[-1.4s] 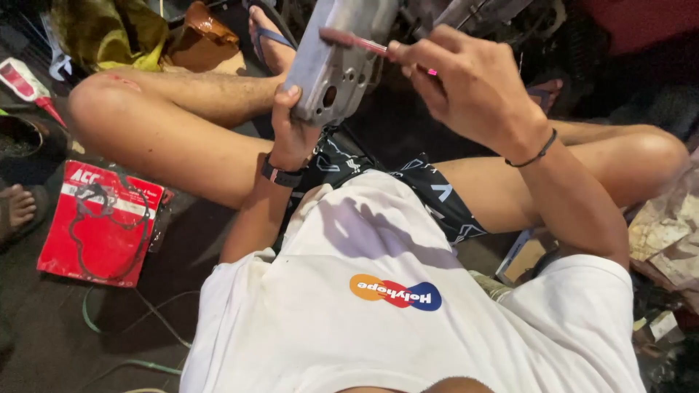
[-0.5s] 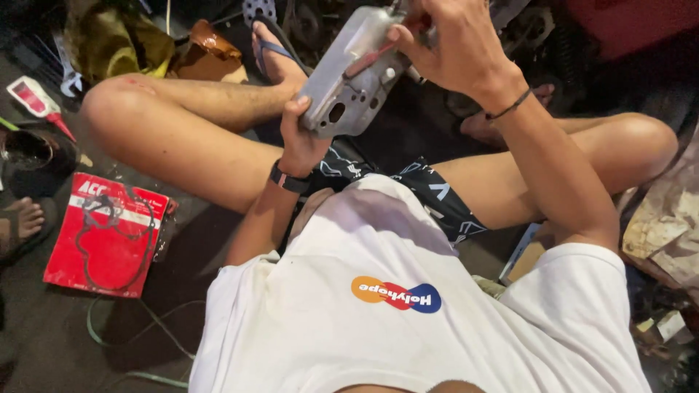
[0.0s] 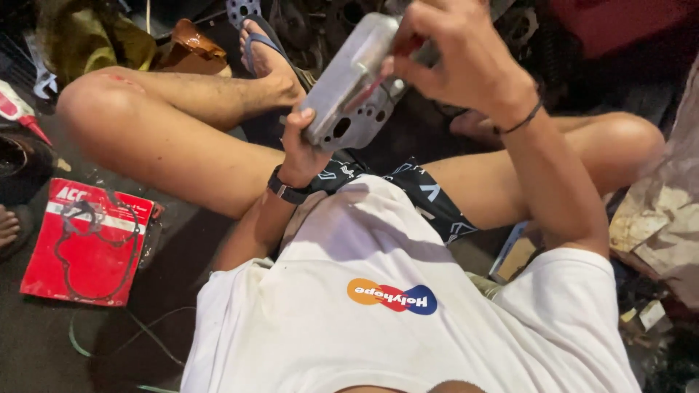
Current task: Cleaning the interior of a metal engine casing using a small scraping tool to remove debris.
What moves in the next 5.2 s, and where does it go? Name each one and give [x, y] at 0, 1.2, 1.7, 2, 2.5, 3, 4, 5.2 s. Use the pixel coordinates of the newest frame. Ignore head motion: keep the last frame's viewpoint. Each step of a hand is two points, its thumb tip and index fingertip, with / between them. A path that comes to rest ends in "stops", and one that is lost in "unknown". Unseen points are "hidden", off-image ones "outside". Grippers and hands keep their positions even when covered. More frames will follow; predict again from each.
silver metal engine casing: [360, 79] [352, 71] [369, 58] [398, 75] [401, 79] [410, 81] [415, 90] [408, 87]
small red-handled brush: [382, 74] [380, 71] [401, 65] [428, 50] [427, 54] [435, 58] hidden [441, 62]
left hand: [306, 114]/[328, 88] [295, 111]/[322, 86] [304, 107]/[337, 80] [323, 110]/[359, 89] [318, 115]/[345, 105] [328, 113]/[359, 105] [343, 117]/[381, 101] [344, 119]/[369, 99]
right hand: [389, 67]/[409, 49] [383, 64]/[416, 43] [411, 59]/[440, 38] [448, 34]/[475, 9] [435, 91]/[450, 62] [437, 84]/[457, 58] unknown

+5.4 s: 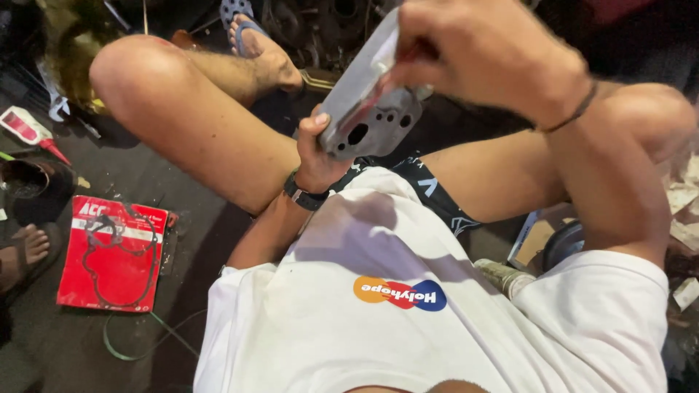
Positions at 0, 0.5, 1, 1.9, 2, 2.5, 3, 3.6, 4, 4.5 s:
silver metal engine casing: [378, 83] [383, 75] [379, 81] [364, 53] [362, 50] [360, 45] [349, 50] [356, 45] [346, 47] [313, 46]
small red-handled brush: [382, 85] [407, 51] [382, 88] [379, 65] [363, 93] [373, 84] [365, 69] [356, 81] [361, 63] [317, 114]
left hand: [321, 119]/[348, 94] [318, 117]/[339, 95] [319, 118]/[350, 90] [303, 107]/[337, 83] [302, 105]/[341, 84] [304, 104]/[327, 89] [298, 102]/[324, 78] [296, 106]/[322, 84] [290, 105]/[307, 87] [263, 112]/[288, 104]
right hand: [397, 72]/[426, 50] [422, 44]/[448, 32] [405, 70]/[426, 43] [400, 65]/[378, 53] [398, 89]/[357, 72] [389, 90]/[395, 79] [378, 83]/[399, 87] [373, 92]/[393, 92] [367, 80]/[388, 80] [343, 111]/[362, 110]

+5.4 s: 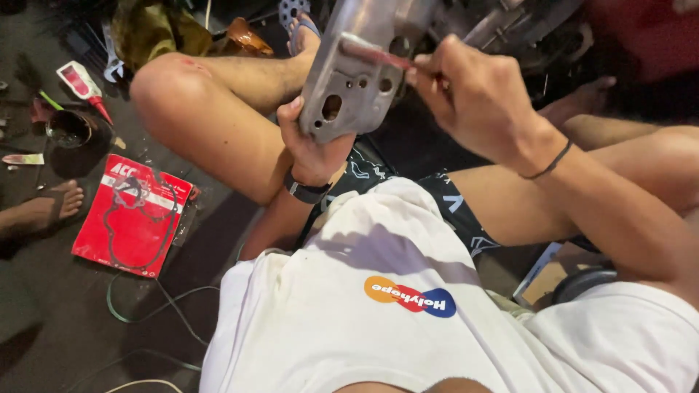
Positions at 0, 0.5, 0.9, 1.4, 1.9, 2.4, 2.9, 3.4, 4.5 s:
silver metal engine casing: [366, 52] [370, 46] [339, 46] [340, 42] [341, 33] [345, 33] [353, 43] stops
small red-handled brush: [402, 63] [398, 68] [371, 82] [388, 59] [397, 53] [407, 54] [410, 64] [411, 70] [417, 87]
left hand: [295, 100]/[314, 89] [299, 95]/[327, 77] [273, 104]/[299, 86] [277, 98]/[308, 68] [279, 95]/[294, 75] [280, 90]/[297, 83] [285, 93]/[303, 86] [281, 94]/[295, 86] [283, 89]/[294, 85]
right hand: [416, 76]/[431, 77] [410, 81]/[427, 83] [393, 87]/[409, 87] [401, 77]/[417, 69] [407, 72]/[424, 70] [418, 72]/[436, 70] [420, 78]/[436, 78] [420, 85]/[438, 87] [421, 97]/[441, 107]

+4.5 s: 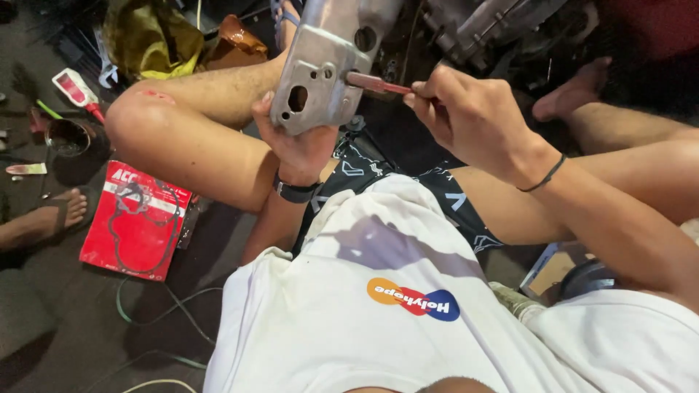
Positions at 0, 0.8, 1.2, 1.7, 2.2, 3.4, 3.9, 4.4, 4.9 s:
silver metal engine casing: [333, 46] [339, 50] [352, 47] [350, 41] [347, 44] [357, 49] [354, 50] [343, 50] [306, 28]
small red-handled brush: [404, 91] [386, 120] [391, 109] [389, 104] [371, 119] [368, 118] [365, 114] [377, 92] [330, 109]
left hand: [267, 99]/[277, 94] [273, 98]/[278, 98] [284, 90]/[320, 65] [291, 88]/[319, 64] [288, 91]/[304, 84] [298, 94]/[323, 77] [295, 94]/[320, 77] [281, 94]/[297, 89] [246, 97]/[265, 78]
right hand: [409, 101]/[430, 111] [398, 119]/[413, 124] [403, 105]/[419, 108] [395, 101]/[413, 102] [383, 113]/[399, 114] [378, 114]/[396, 118] [376, 111]/[390, 111] [390, 96]/[409, 102] [339, 102]/[372, 111]

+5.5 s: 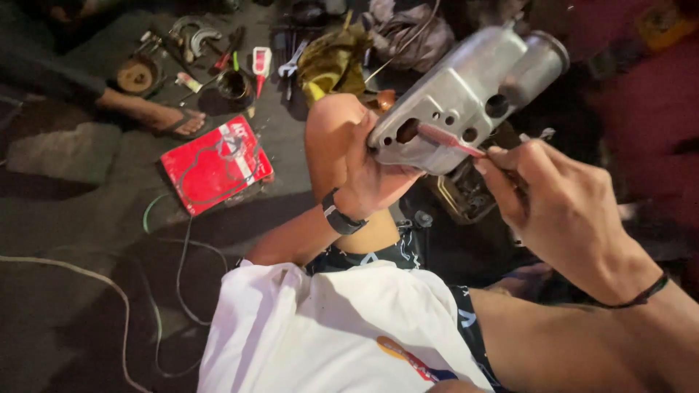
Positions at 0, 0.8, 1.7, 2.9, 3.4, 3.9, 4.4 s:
silver metal engine casing: [464, 100] [507, 74] [419, 93] [419, 100] [441, 99] [432, 113] [438, 121]
small red-handled brush: [474, 152] [524, 127] [435, 135] [439, 145] [468, 136] [461, 137] [445, 162]
left hand: [366, 121]/[409, 109] [424, 79]/[464, 77] [362, 132]/[377, 122] [360, 137]/[375, 129] [376, 142]/[386, 131] [378, 144]/[396, 135] [381, 152]/[396, 148]
right hand: [489, 164]/[510, 168] [537, 134]/[552, 140] [452, 134]/[458, 138] [456, 149]/[462, 151] [484, 149]/[494, 148] [470, 155]/[482, 161] [463, 169]/[466, 169]

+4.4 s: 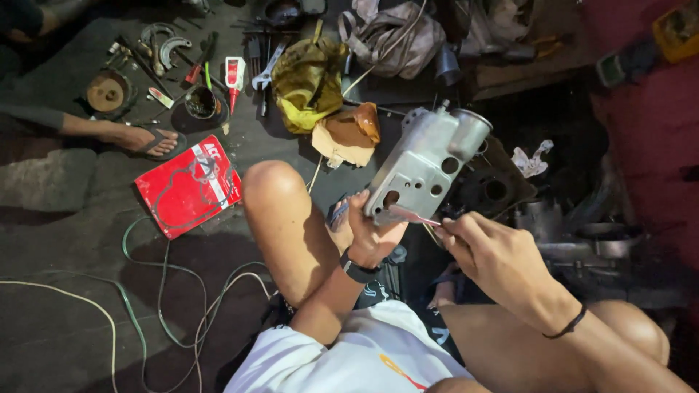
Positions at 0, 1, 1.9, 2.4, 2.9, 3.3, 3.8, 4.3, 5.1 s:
silver metal engine casing: [426, 164] [423, 160] [423, 159] [436, 156] [462, 150] [463, 152] [486, 145] [514, 166] [510, 190]
small red-handled brush: [430, 222] [428, 217] [450, 199] [462, 199] [484, 202] [472, 206] [479, 222] [494, 251] [487, 280]
left hand: [364, 195]/[380, 191] [364, 191]/[379, 180] [363, 189]/[380, 181] [373, 185]/[395, 175] [397, 176]/[424, 163] [391, 177]/[414, 166] [407, 171]/[435, 162] [415, 182]/[450, 176] [413, 185]/[454, 184]
right hand: [449, 232]/[453, 232] [445, 222]/[451, 227] [459, 212]/[469, 211] [473, 215]/[481, 217] [494, 213]/[504, 210] [477, 221]/[489, 224] [492, 236]/[509, 249] [518, 267]/[527, 282] [510, 291]/[526, 323]

